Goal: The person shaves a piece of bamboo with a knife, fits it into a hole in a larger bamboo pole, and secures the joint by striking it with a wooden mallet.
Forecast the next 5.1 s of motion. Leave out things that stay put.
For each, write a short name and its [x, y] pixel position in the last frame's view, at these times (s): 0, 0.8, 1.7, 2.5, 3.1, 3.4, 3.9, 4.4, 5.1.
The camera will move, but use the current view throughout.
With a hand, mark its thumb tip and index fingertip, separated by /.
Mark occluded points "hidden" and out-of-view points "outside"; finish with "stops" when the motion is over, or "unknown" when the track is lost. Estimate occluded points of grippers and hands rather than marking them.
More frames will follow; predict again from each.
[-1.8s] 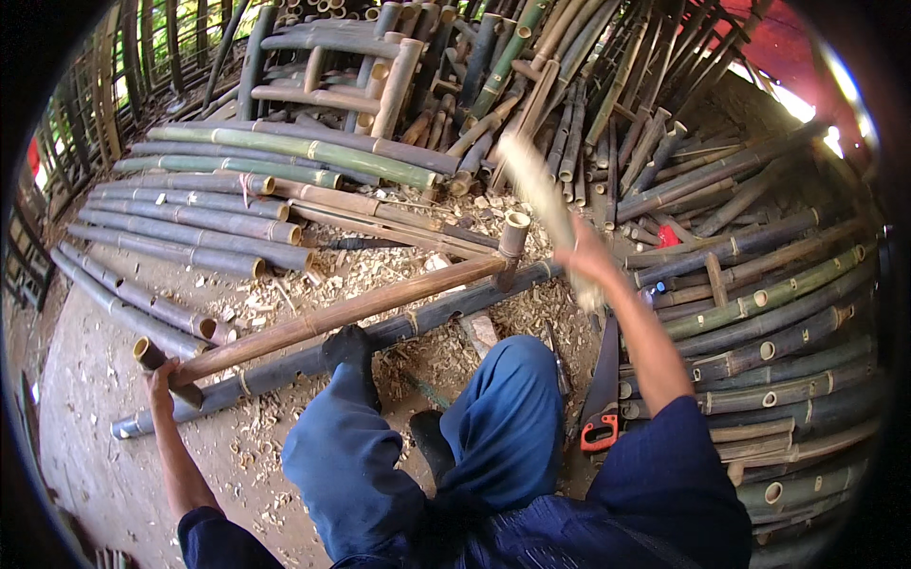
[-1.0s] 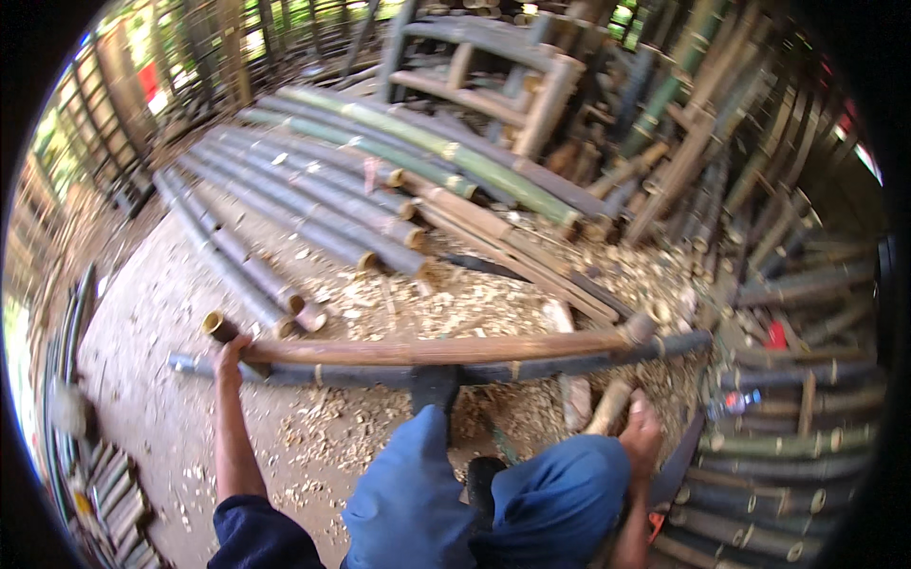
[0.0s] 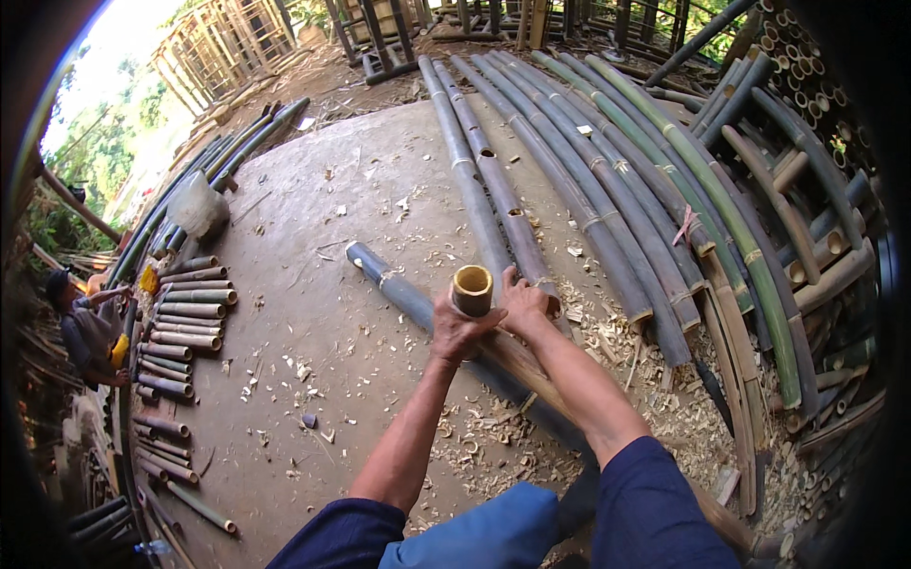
bamboo frame with brown rail and short crosspieces: [541, 387] [643, 458] [607, 443] stops
long grey-brown bamboo pole: [468, 182] [755, 401] [794, 516] [793, 508] [723, 439] [707, 420] [687, 410] [682, 407] [665, 401]
left hand: [502, 310]/[483, 296] [511, 305]/[482, 281] [797, 401]/[794, 366] [722, 390]/[743, 385] [715, 405]/[716, 391] [685, 384]/[690, 373] [677, 390]/[679, 375] [678, 408]/[673, 399] [436, 205]/[461, 207]

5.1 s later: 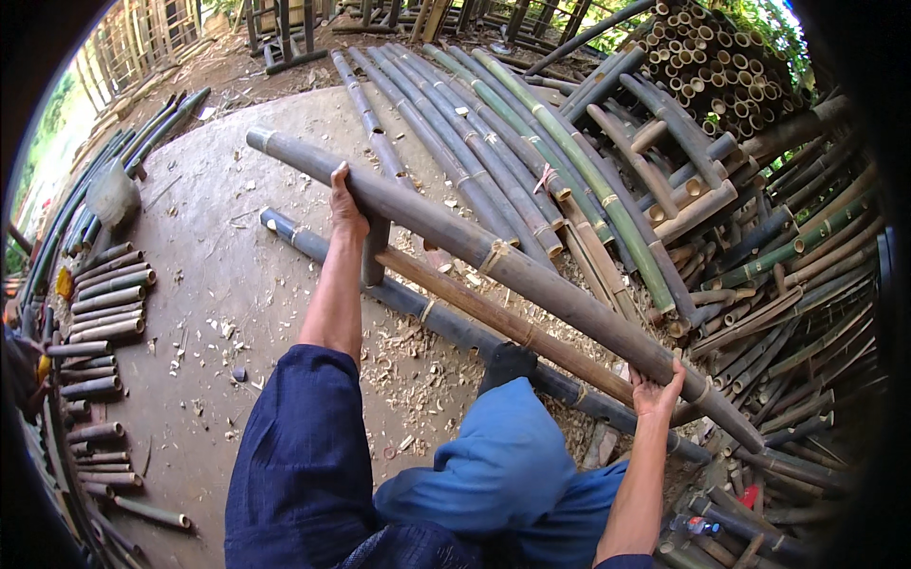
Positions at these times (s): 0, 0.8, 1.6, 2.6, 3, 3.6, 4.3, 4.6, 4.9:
pale wooden club mallet: hidden hidden hidden [667, 517] [667, 517] [660, 508] [741, 496] [780, 413] [772, 386]
long grey-brown bamboo pole: [534, 280] [521, 268] [525, 272] [626, 326] [626, 326] [621, 321] [611, 320] stops
left hand: [345, 162]/[361, 167] [350, 155]/[362, 166] [403, 28]/[389, 51] [571, 321]/[581, 287] [566, 318]/[574, 280] [565, 314]/[574, 280] [567, 314]/[575, 287] [576, 322]/[584, 295] [574, 313]/[585, 293]
right hand: [680, 358]/[661, 353] [677, 351]/[660, 347] [682, 353]/[666, 348] [665, 505]/[677, 504] [541, 499]/[556, 515] [579, 488]/[604, 478] [668, 490]/[704, 461] [746, 414]/[778, 404] [752, 403]/[777, 360]

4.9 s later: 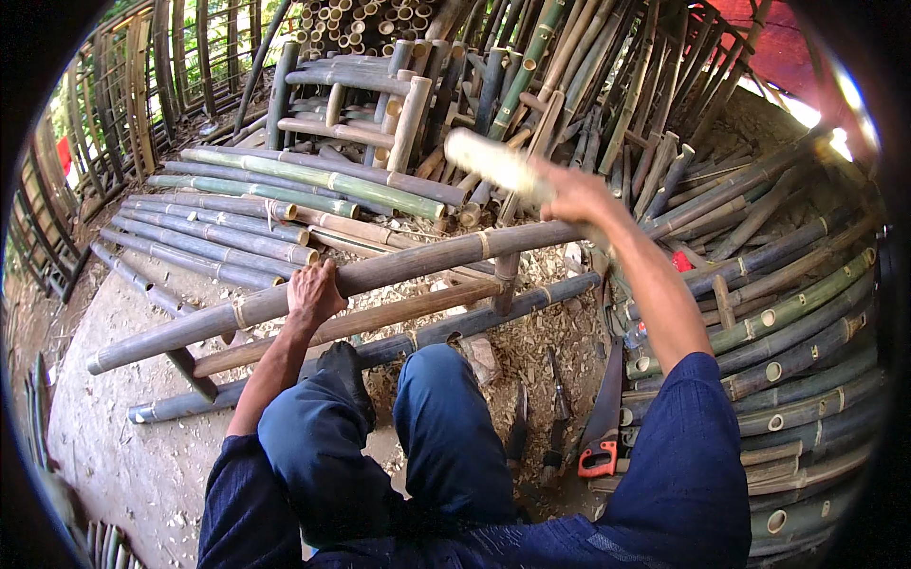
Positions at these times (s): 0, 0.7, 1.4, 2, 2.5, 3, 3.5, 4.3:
pale wooden club mallet: [527, 182] [529, 150] [510, 230] [180, 342] [213, 305] [505, 254] hidden hidden
bamboo frame with brown rail and short crosspieces: [367, 320] [367, 320] [367, 320] [367, 320] [367, 320] [367, 320] [367, 320] [380, 342]
long grey-brown bamboo pole: [370, 273] [356, 279] [341, 283] [256, 320] [266, 308] [299, 298] [298, 306] [376, 299]
left hand: [337, 294]/[330, 273] [325, 301]/[320, 283] [324, 300]/[317, 284] [335, 282]/[327, 264] [353, 280]/[343, 257] [359, 311]/[346, 272] [344, 321]/[334, 280] [352, 334]/[334, 293]
right hand: [545, 209]/[536, 159] [527, 186]/[535, 138] [518, 254]/[522, 206] [200, 336]/[181, 278] [254, 307]/[223, 269] [523, 261]/[529, 209] [509, 445]/[529, 416] [490, 326]/[512, 293]

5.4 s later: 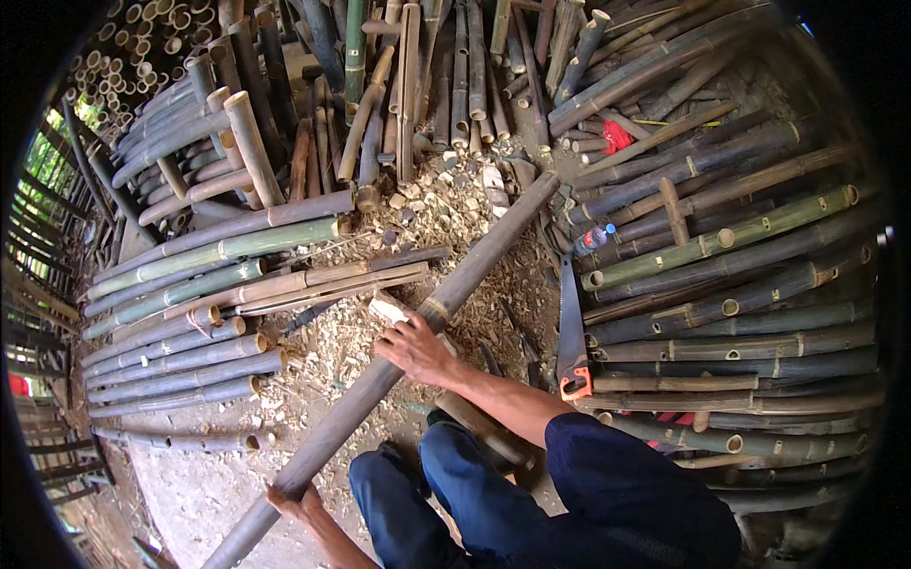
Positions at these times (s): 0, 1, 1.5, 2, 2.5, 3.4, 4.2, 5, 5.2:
bamboo frame with brown rail and short crosspieces: [382, 391] [132, 42] hidden outside hidden outside outside [703, 34] [696, 28]
long grey-brown bamboo pole: [384, 373] [298, 72] [347, 50] outside hidden [743, 37] outside [735, 63] [712, 54]
left hand: [262, 487]/[269, 476] [263, 75]/[268, 96] outside/[282, 11] unknown
right hand: [395, 352]/[382, 344] [351, 123]/[342, 53] [519, 161]/[516, 76] [574, 79]/[581, 32] [652, 14]/[668, 17] [666, 65]/[668, 68] unknown

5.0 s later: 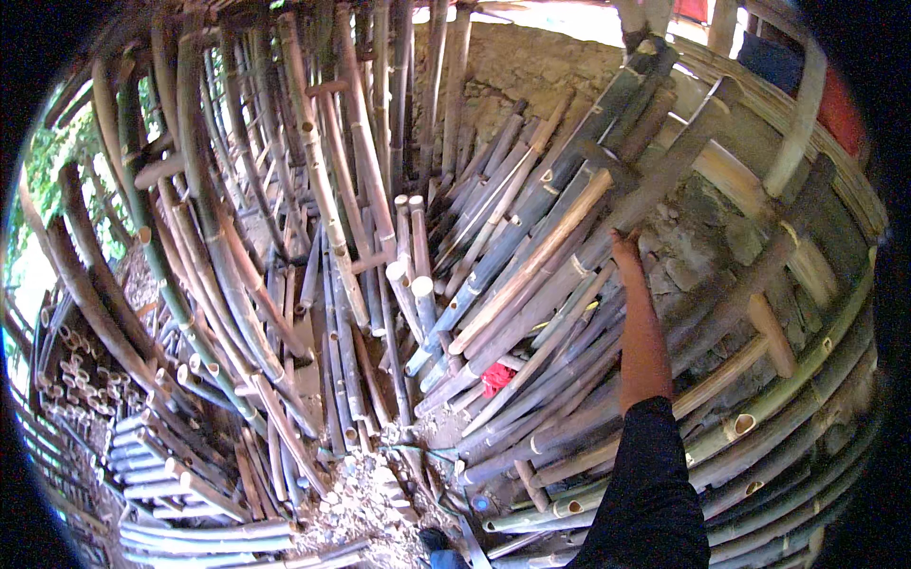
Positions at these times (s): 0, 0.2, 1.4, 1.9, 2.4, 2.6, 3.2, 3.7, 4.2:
long grey-brown bamboo pole: [591, 256] [556, 278] hidden hidden hidden hidden hidden hidden [542, 348]
purplish bamboo pole with round holes: hidden hidden outside outside outside outside outside [152, 413] [525, 341]
left hand: [356, 558]/[349, 555] outside outside outside outside outside outside [310, 493]/[315, 471] outside
right hand: [624, 226]/[650, 222] [574, 277]/[589, 273] outside outside outside outside/[421, 545] [427, 445]/[416, 424] [102, 439]/[93, 369] [541, 214]/[582, 194]

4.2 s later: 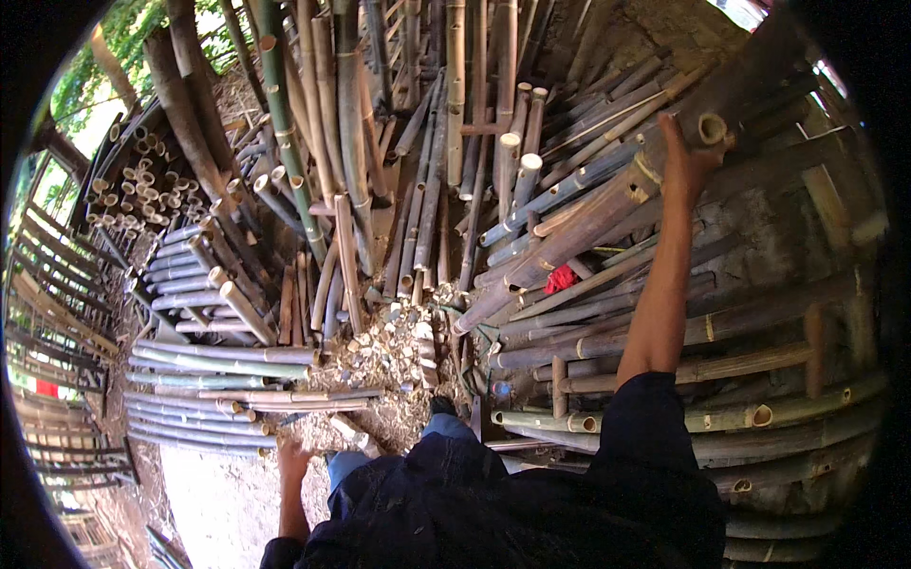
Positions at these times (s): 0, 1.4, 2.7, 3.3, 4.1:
purplish bamboo pole with round holes: [648, 174] [685, 212] hidden hidden [631, 240]
bunch of split bamboo slats: [313, 401] [313, 401] [313, 401] [295, 410] [346, 397]
left hand: [309, 451]/[301, 443] [351, 462]/[348, 474] [351, 529]/[333, 524] [342, 531]/[325, 527] [357, 519]/[335, 516]
right hand: [661, 113]/[693, 117] [657, 227]/[682, 231] [337, 436]/[329, 410] [327, 418]/[312, 394] [433, 426]/[422, 384]

